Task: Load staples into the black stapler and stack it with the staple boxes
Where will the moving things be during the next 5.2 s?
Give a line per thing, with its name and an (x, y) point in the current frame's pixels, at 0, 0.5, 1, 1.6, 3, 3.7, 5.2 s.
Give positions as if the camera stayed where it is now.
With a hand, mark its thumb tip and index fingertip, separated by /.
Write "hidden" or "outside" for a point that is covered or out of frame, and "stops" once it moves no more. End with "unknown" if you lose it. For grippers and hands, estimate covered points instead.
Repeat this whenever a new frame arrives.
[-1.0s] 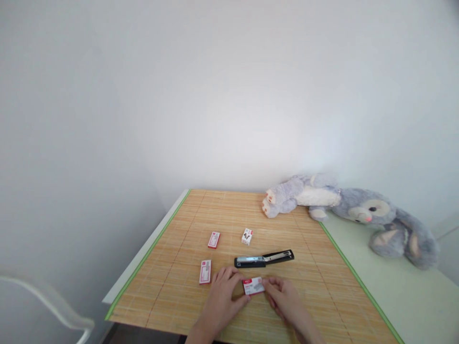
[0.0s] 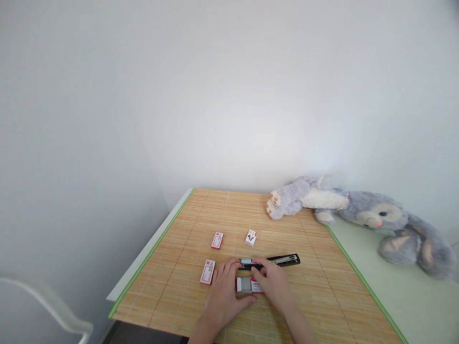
black stapler: (270, 262) (270, 262) (270, 262) (270, 262) (252, 262) (271, 271) (272, 271)
red and white staple box with grey picture: (250, 285) (247, 283) (243, 285) (257, 286) (254, 287) (247, 279) (242, 261)
red and white staple box: (217, 240) (217, 240) (217, 240) (217, 240) (217, 240) (217, 240) (236, 239)
left hand: (250, 300)/(246, 268) (246, 298)/(244, 269) (236, 296)/(244, 283) (240, 295)/(247, 283) (253, 296)/(254, 277) (254, 297)/(248, 271) (243, 263)/(244, 237)
right hand: (254, 267)/(252, 263) (246, 261)/(245, 263) (249, 286)/(244, 288) (272, 295)/(266, 287) (254, 266)/(250, 259) (272, 269)/(271, 267) (272, 271)/(273, 267)

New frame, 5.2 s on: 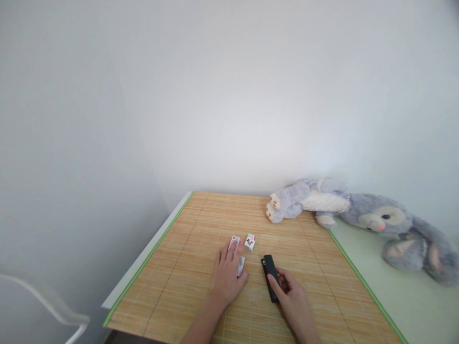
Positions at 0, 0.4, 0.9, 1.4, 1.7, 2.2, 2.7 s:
black stapler: (271, 277) (269, 272) (231, 264) (212, 260) (206, 259) stops
red and white staple box: (234, 244) (236, 244) (214, 249) (199, 246) (193, 244) stops
small white box with black print: (250, 242) (246, 244) (223, 251) (206, 247) (201, 245) stops
left hand: (241, 268)/(242, 241) (242, 268)/(247, 245) (222, 268)/(224, 252) (200, 262)/(207, 249) (196, 260)/(202, 248) stops
right hand: (271, 277)/(272, 273) (269, 271)/(269, 268) (233, 263)/(230, 260) (214, 284)/(211, 266) (209, 282)/(207, 263) (207, 281)/(208, 261) (242, 277)/(239, 262)

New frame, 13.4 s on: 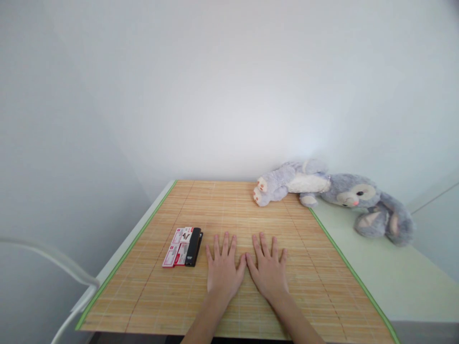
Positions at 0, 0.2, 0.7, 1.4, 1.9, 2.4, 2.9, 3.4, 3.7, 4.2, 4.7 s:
black stapler: (194, 247) (194, 247) (194, 247) (194, 247) (194, 247) (194, 247) (194, 247) (233, 231) (241, 236) (251, 236) (258, 237)

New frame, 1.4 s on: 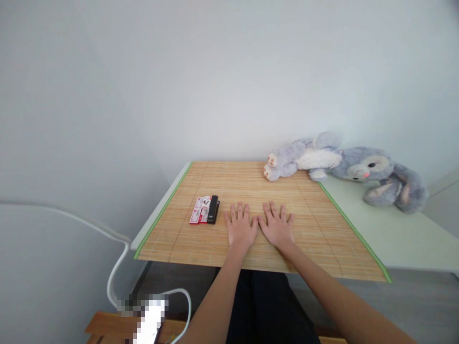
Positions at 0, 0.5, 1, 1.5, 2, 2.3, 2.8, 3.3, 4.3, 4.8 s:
black stapler: (213, 209) (213, 209) (213, 209) (213, 209) (246, 198) (254, 200) (262, 200) (268, 200) stops
red and white staple box with grey picture: (204, 215) (204, 215) (204, 215) (204, 215) (204, 215) (204, 215) (204, 215) (207, 210) (269, 216) (258, 215)
right hand: (262, 218)/(268, 205) (262, 217)/(268, 204) (262, 217)/(267, 203) (219, 200)/(229, 192) (245, 199)/(241, 193) (251, 203)/(248, 198) (276, 183)/(273, 184) (301, 209)/(295, 209) (276, 212)/(277, 215) (261, 217)/(260, 218)

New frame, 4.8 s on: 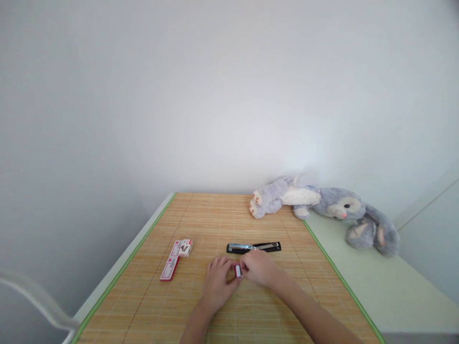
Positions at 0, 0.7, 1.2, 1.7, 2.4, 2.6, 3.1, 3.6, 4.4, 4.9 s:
black stapler: (254, 247) (254, 247) (254, 248) (257, 259) (254, 259) (257, 259) (256, 259) (239, 259) (252, 255) (257, 250)
red and white staple box with grey picture: (242, 270) (253, 270) stops
silver strip of staples: hidden hidden (251, 265) (242, 259) (241, 258) (238, 258) hidden hidden hidden hidden
left hand: (240, 278)/(241, 269) (246, 281)/(249, 267) (237, 256)/(235, 244) (240, 270)/(240, 258) (239, 269)/(239, 258) (240, 269)/(239, 258) (239, 269)/(239, 258) (239, 269)/(239, 253) (234, 263)/(236, 251) (252, 284)/(251, 261)
right hand: (246, 269)/(245, 270) (260, 278)/(257, 272) (252, 267)/(250, 266) (243, 261)/(241, 260) (248, 262)/(249, 262) (245, 265)/(243, 265) (276, 255)/(273, 251) (241, 264)/(236, 257) (255, 259)/(255, 252) (261, 255)/(261, 248)

